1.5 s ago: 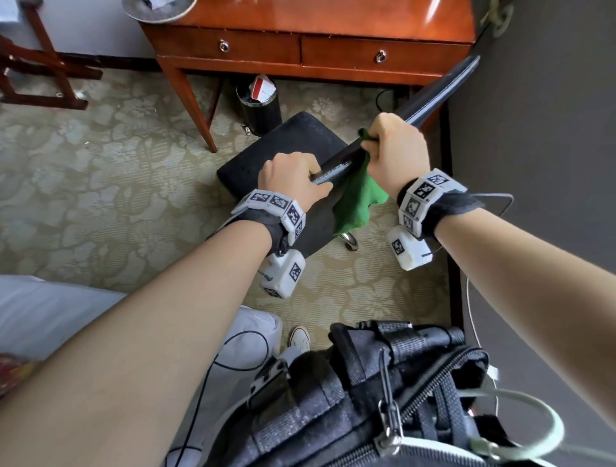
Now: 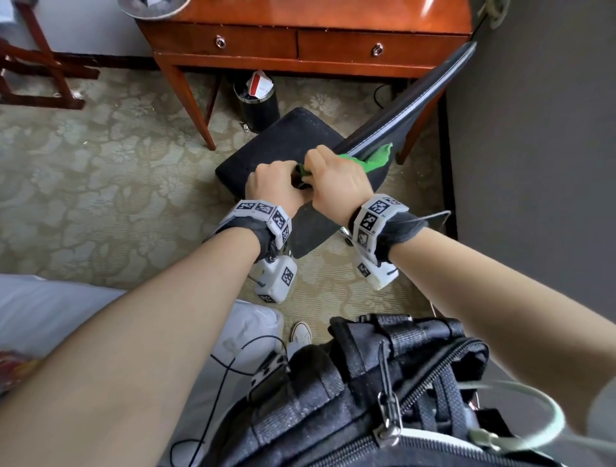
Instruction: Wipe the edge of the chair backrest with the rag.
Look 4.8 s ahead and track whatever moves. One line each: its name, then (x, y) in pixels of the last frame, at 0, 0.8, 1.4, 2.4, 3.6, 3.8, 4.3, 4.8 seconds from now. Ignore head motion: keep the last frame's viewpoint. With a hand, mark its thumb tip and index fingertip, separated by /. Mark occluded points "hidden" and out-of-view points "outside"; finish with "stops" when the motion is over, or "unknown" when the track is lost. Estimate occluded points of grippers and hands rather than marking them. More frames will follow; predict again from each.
green rag: (364, 161) (338, 219) (343, 165) (385, 191) (418, 161) (423, 154) (418, 155) (425, 144)
black leather swivel chair: (337, 154) (337, 149) (344, 146) (354, 129) (388, 121) (385, 120) (379, 115) (378, 115)
left hand: (310, 185)/(300, 186) (327, 184)/(316, 184) (340, 175)/(330, 176) (372, 173)/(392, 139) (435, 112)/(450, 102) (441, 105)/(455, 96) (446, 100)/(458, 90) (446, 102)/(458, 91)
right hand: (320, 190)/(318, 178) (336, 182)/(336, 173) (347, 169)/(350, 162) (417, 137)/(419, 133) (446, 119)/(446, 125) (440, 130)/(445, 135) (438, 130)/(441, 134) (450, 118)/(452, 119)

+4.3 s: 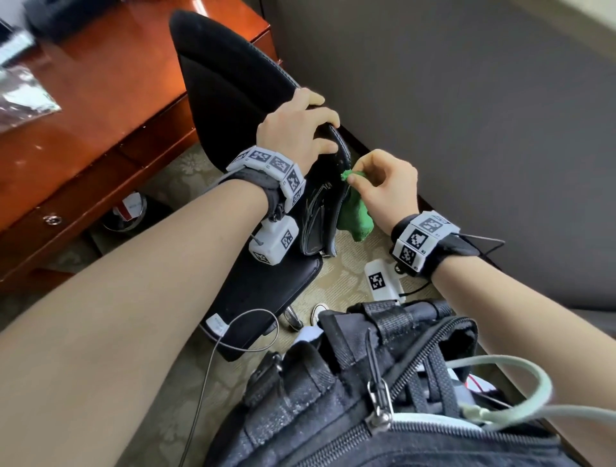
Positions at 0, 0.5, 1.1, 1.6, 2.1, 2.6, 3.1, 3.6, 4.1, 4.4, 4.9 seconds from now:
green rag: (355, 212) (352, 197) (349, 218) (351, 213) (355, 197) (361, 230) (349, 232) (347, 236) (350, 241) (349, 239) (347, 233)
black leather swivel chair: (284, 202) (283, 202) (281, 200) (282, 198) (279, 189) (278, 193) (277, 200) (284, 204) (310, 245) (309, 241) (304, 238)
left hand: (332, 143)/(334, 125) (334, 143)/(335, 125) (333, 144)/(335, 129) (335, 145)/(337, 129) (323, 148)/(328, 115) (320, 165)/(307, 147) (322, 169)/(309, 148) (335, 201)/(317, 161) (335, 201)/(308, 180) (333, 200)/(304, 183) (339, 191)/(286, 181)
right hand: (351, 175)/(358, 178) (352, 158)/(355, 158) (357, 160)/(362, 163) (358, 184)/(359, 181) (349, 202)/(352, 200) (346, 196)/(352, 197) (342, 205)/(349, 206) (339, 206)/(347, 208) (335, 217)/(343, 219) (334, 214)/(342, 215) (332, 209)/(339, 208)

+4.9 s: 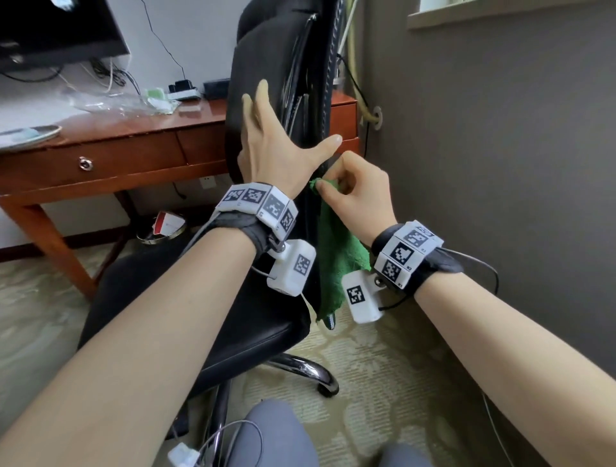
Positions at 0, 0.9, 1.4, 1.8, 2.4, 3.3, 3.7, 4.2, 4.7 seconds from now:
green rag: (337, 250) (339, 288) (340, 302) (338, 326) (336, 339) (338, 363) (336, 348) (331, 355) (338, 371)
black leather swivel chair: (260, 212) (260, 218) (255, 222) (250, 226) (249, 239) (252, 255) (263, 264) (261, 272) (271, 272)
left hand: (337, 136)/(265, 86) (332, 144)/(280, 94) (332, 193)/(269, 155) (330, 195)/(269, 158) (333, 242)/(259, 208) (327, 248)/(257, 222) (313, 322)/(292, 296) (302, 334)/(297, 304) (343, 294)/(303, 296)
right hand: (322, 184)/(334, 186) (327, 237)/(334, 241) (325, 251)/(336, 254) (327, 274)/(335, 279) (328, 293)/(337, 297) (328, 321)/(336, 323) (327, 304)/(334, 309) (327, 307)/(334, 311) (331, 331)/(339, 334)

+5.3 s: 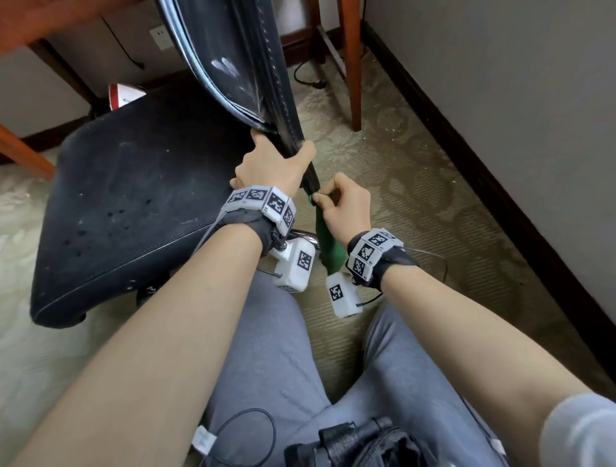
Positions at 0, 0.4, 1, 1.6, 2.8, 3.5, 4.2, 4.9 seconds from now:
green rag: (329, 243) (325, 236) (322, 242) (266, 200) (279, 170) (286, 176) (218, 124) (252, 168)
black leather swivel chair: (226, 120) (227, 120) (223, 124) (184, 99) (190, 98) (189, 99) (197, 113) (183, 99)
left hand: (309, 142)/(269, 146) (308, 141)/(266, 139) (300, 162)/(271, 157) (261, 155)/(255, 168) (241, 120)/(247, 133) (257, 127)/(262, 149) (172, 33)/(166, 41) (231, 109)/(229, 97)
right hand: (319, 195)/(326, 199) (324, 196)/(331, 197) (325, 204)/(333, 207) (274, 101)/(296, 72) (267, 95)/(285, 83) (266, 95)/(283, 84) (266, 98)/(287, 88) (263, 102)/(287, 92)

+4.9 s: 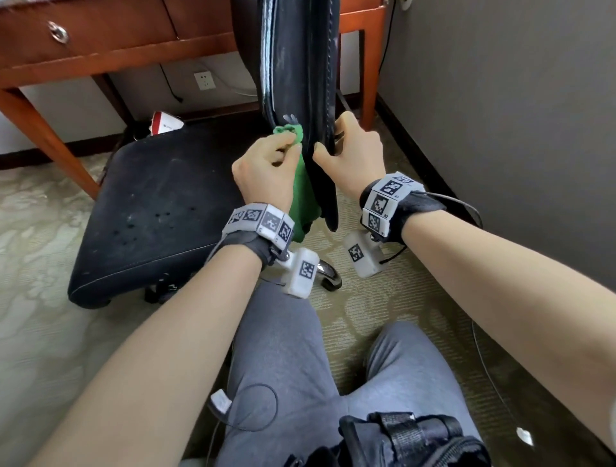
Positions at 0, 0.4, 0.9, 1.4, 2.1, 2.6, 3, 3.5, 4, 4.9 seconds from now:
green rag: (301, 188) (304, 206) (299, 204) (294, 131) (309, 71) (310, 44) (303, 62) (297, 131) (295, 184) (292, 173)
black leather swivel chair: (260, 133) (258, 138) (258, 131) (259, 122) (256, 51) (261, 44) (255, 53) (256, 61) (255, 72) (254, 93)
left hand: (296, 144)/(295, 136) (308, 160)/(311, 157) (299, 156)/(301, 159) (295, 23)/(296, 33) outside outside outside (305, 47)/(296, 80) (305, 121)/(299, 141) (277, 126)/(274, 118)
right hand: (318, 143)/(335, 138) (318, 143)/(335, 138) (318, 144)/(334, 139) (319, 107)/(335, 93) (337, 19)/(346, 8) (339, 20)/(346, 5) (336, 24)/(341, 1) (337, 45)/(343, 4) (335, 45)/(347, 17) (322, 49)/(339, 37)

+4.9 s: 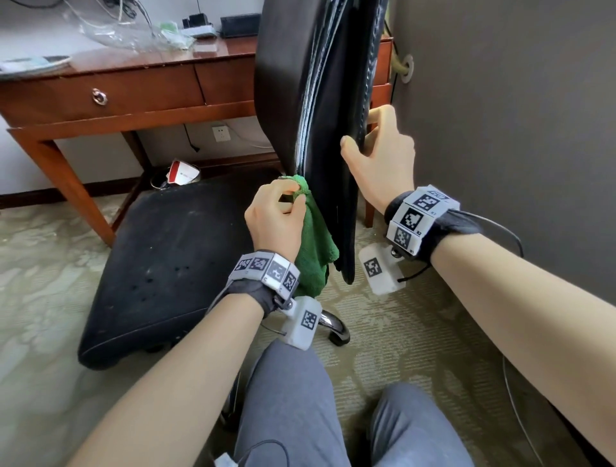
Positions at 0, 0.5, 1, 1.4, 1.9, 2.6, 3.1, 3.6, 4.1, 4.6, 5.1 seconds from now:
green rag: (314, 239) (315, 217) (315, 222) (315, 200) (317, 205) (322, 190) (327, 136) (332, 131) (338, 120) (342, 66) (337, 103)
black leather swivel chair: (284, 168) (283, 167) (283, 163) (282, 165) (280, 159) (278, 152) (280, 151) (277, 146) (285, 141) (288, 139) (288, 133)
left hand: (301, 195)/(299, 188) (298, 167)/(293, 166) (298, 172)/(292, 179) (298, 147)/(296, 151) (301, 151)/(295, 146) (306, 132)/(299, 129) (321, 65)/(317, 59) (325, 52)/(322, 46) (331, 30)/(327, 27) outside (338, 7)/(334, 2)
right hand: (348, 136)/(363, 126) (348, 137)/(363, 130) (348, 138)/(365, 133) (347, 138)/(364, 132) (349, 138)/(366, 132) (350, 138)/(368, 131) (348, 135)/(367, 126) (354, 92)/(373, 82) stops

